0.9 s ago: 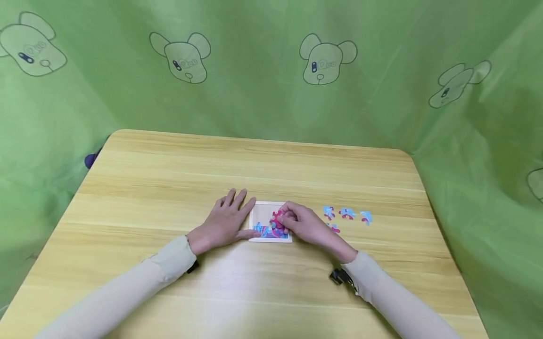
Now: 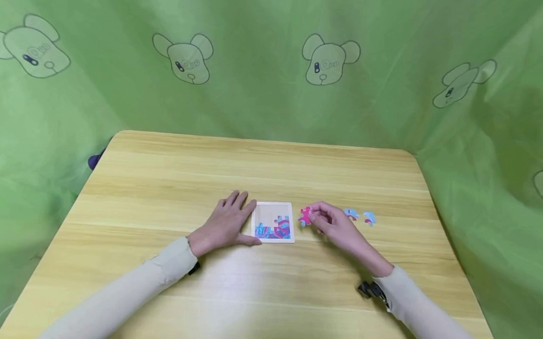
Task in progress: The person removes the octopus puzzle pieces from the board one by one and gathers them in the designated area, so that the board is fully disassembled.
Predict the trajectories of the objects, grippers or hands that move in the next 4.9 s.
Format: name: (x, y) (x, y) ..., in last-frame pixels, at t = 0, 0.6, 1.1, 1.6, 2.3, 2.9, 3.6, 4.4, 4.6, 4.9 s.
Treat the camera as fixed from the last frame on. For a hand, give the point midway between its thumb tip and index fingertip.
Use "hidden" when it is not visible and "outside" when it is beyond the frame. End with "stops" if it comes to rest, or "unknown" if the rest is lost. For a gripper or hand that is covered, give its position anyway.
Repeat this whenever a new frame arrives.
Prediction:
pink puzzle piece: (306, 216) (333, 216) (353, 225) (355, 234) stops
right hand: (320, 215) (347, 213) (366, 223) (368, 231) (366, 228) (365, 229) (360, 224) (310, 215) (299, 220) (294, 224)

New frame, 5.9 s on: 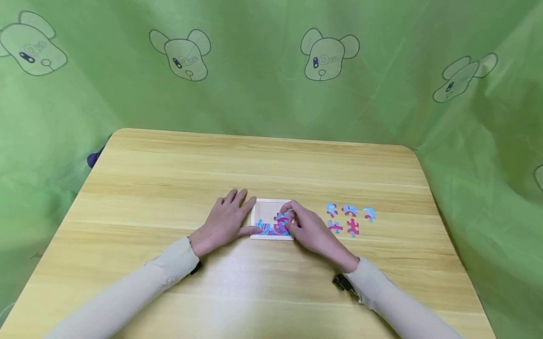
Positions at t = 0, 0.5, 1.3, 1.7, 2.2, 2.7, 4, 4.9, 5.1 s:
blue puzzle piece with pink stripe: (283, 218) (286, 224) (321, 217) (347, 217) (368, 226) (373, 230) stops
right hand: (297, 218) (303, 222) (338, 219) (364, 215) (384, 222) (390, 228) (383, 222) (305, 217) (290, 219)

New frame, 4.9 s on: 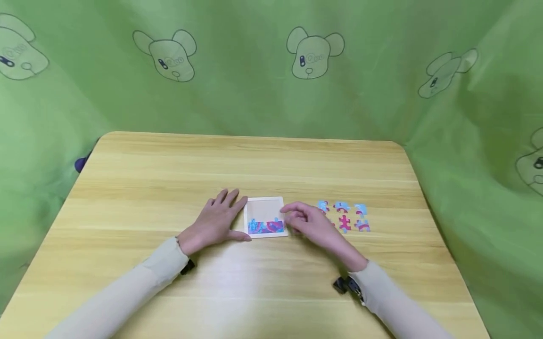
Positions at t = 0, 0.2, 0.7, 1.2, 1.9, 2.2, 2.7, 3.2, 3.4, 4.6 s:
blue and purple corner puzzle piece: (254, 227) (254, 227) (254, 227) (254, 226) (255, 227) (266, 224) (305, 237) (326, 243) stops
right hand: (297, 215) (282, 218) (271, 221) (268, 224) (270, 219) (284, 218) (323, 232) (343, 237) stops

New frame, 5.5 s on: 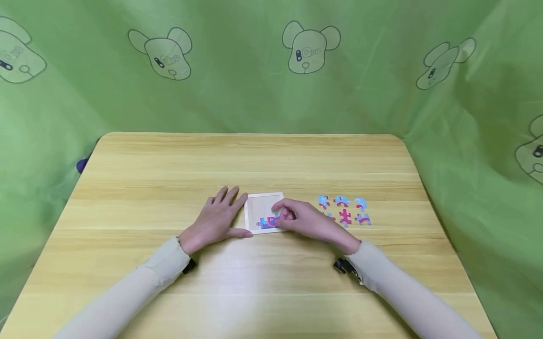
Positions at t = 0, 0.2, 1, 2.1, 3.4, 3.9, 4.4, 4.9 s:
blue and magenta edge puzzle piece: (266, 223) (266, 223) (265, 222) (264, 223) (297, 221) (332, 230) (350, 238) (348, 237)
right hand: (287, 217) (283, 220) (284, 221) (283, 222) (315, 216) (349, 225) (365, 232) (364, 232)

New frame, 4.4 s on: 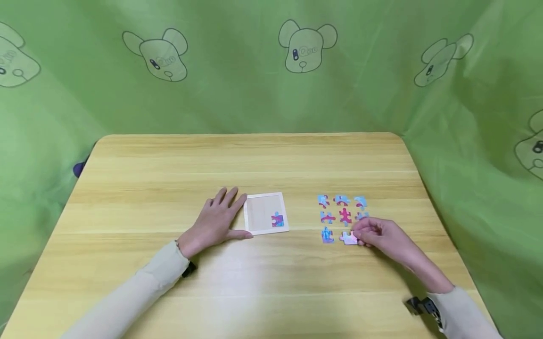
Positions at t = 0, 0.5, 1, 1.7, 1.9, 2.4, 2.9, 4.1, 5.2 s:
magenta and blue corner puzzle piece: (277, 220) (277, 220) (277, 220) (277, 220) (277, 220) (277, 220) (277, 220) (302, 211) (366, 233)
right hand: (365, 231) (365, 231) (363, 234) (323, 217) (306, 215) (290, 218) (291, 219) (317, 206) (381, 226)

